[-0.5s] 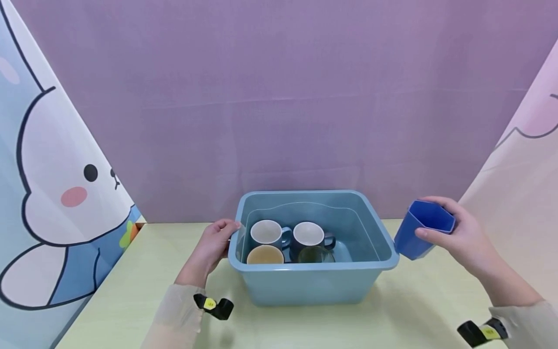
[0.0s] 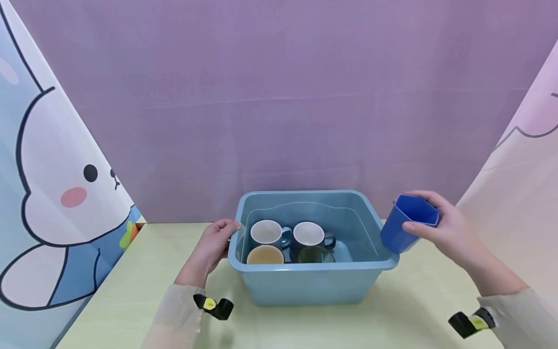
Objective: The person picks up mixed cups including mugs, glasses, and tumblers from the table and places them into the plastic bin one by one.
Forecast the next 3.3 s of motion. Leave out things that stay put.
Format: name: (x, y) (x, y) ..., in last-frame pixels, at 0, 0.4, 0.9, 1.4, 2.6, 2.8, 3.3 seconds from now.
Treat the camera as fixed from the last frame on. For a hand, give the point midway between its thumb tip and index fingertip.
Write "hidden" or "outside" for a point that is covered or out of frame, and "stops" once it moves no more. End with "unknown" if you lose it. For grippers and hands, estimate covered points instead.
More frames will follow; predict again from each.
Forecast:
blue hexagonal plastic cup: (408, 223) (398, 222) (383, 220) (367, 223) (347, 229) (346, 230) (341, 232)
right hand: (403, 209) (392, 208) (377, 209) (360, 212) (339, 220) (337, 222) (334, 226)

